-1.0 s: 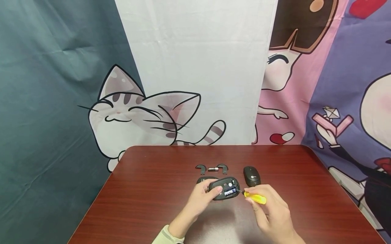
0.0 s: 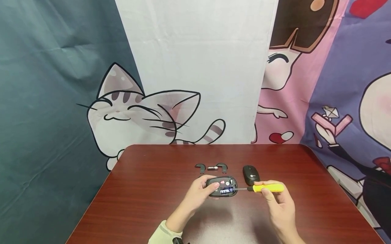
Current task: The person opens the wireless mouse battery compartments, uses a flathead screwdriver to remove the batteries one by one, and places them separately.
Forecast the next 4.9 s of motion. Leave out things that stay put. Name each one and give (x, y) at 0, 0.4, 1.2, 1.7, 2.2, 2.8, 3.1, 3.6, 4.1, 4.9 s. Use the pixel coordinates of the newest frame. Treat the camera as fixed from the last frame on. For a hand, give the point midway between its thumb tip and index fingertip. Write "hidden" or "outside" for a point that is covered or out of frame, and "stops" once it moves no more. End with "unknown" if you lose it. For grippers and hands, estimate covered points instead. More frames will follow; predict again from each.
black wireless mouse: (222, 187) (222, 188) (222, 191) (224, 194) (224, 197) (225, 198) (225, 199) (223, 196) (223, 193) (224, 192)
yellow-handled screwdriver: (260, 188) (260, 186) (261, 179) (262, 177) (271, 176) (273, 179) (271, 181) (270, 179) (272, 183) (272, 183)
blue battery: (227, 190) (227, 191) (227, 194) (228, 198) (228, 200) (229, 202) (230, 203) (228, 198) stops
left hand: (219, 183) (218, 185) (219, 187) (220, 190) (221, 192) (222, 194) (223, 195) (220, 191) stops
right hand: (264, 188) (265, 184) (266, 182) (265, 181) (276, 180) (277, 185) (274, 188) (268, 181) (248, 188) (238, 197)

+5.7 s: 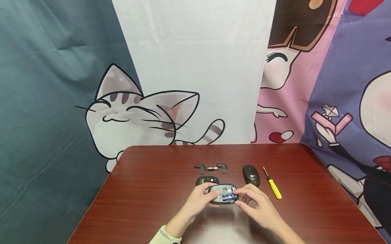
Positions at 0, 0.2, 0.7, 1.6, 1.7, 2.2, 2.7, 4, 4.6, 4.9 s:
black wireless mouse: (223, 194) (223, 194) (224, 195) (225, 194) (226, 194) (228, 192) (230, 188) (232, 187) (234, 187) (238, 187)
blue battery: (229, 197) (230, 197) (230, 198) (234, 191) (234, 190) (236, 181) (236, 171) (233, 166) stops
left hand: (220, 190) (220, 190) (221, 191) (222, 191) (222, 190) (224, 189) (226, 186) (228, 183) stops
right hand: (235, 199) (235, 200) (236, 202) (241, 193) (242, 192) (243, 183) (243, 173) (238, 166) stops

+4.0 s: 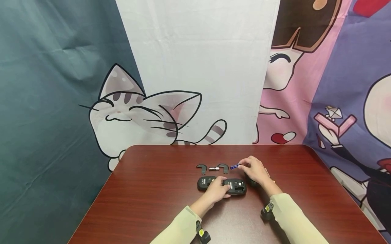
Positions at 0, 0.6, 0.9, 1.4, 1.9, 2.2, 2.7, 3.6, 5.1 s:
black wireless mouse: (234, 187) (236, 187) (240, 188) (240, 187) (243, 189) stops
black wireless mouse: (252, 176) (252, 176) (252, 176) (252, 176) (252, 176) (252, 176) (255, 178) (262, 180) (259, 166)
left hand: (229, 183) (231, 183) (232, 184) (232, 185) (236, 186) (240, 182) (247, 178) (255, 178) (254, 166)
right hand: (239, 167) (240, 169) (239, 169) (241, 166) (249, 165) (252, 167) (254, 171) (257, 179) (258, 168)

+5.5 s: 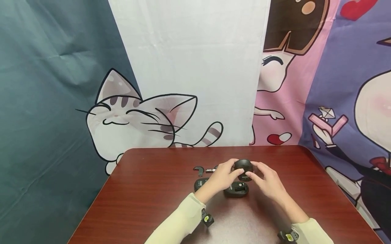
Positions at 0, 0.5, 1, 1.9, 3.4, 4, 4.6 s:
black wireless mouse: (243, 170) (237, 182) (230, 194) (226, 196) (225, 202) stops
black curved battery cover: hidden (237, 171) (230, 182) (226, 184) (228, 182) (236, 171) (239, 166)
left hand: (242, 167) (236, 173) (228, 181) (225, 190) (225, 197) stops
right hand: (248, 170) (240, 180) (233, 190) (228, 192) (232, 187) (240, 176) (242, 170)

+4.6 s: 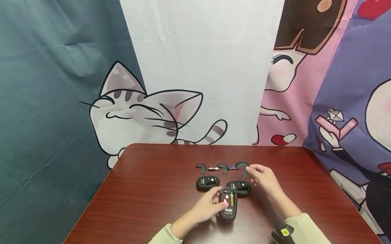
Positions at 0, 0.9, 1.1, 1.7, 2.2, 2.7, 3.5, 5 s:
left hand: (228, 199) (227, 200) (227, 200) (228, 201) (228, 201) (227, 200) (224, 194) (221, 193)
right hand: (247, 170) (247, 166) (247, 166) (246, 169) (246, 167) (248, 167) (271, 173) (275, 192)

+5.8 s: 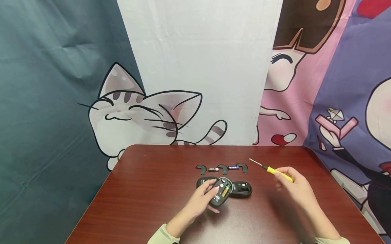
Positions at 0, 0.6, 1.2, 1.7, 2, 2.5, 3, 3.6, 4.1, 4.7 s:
yellow-handled screwdriver: (272, 171) (275, 169) (268, 179) (260, 186) (256, 188) (249, 194) (245, 201) (261, 191) stops
right hand: (276, 174) (281, 171) (271, 178) (261, 185) (257, 188) (248, 194) (242, 201) (266, 190) (270, 187) (269, 188)

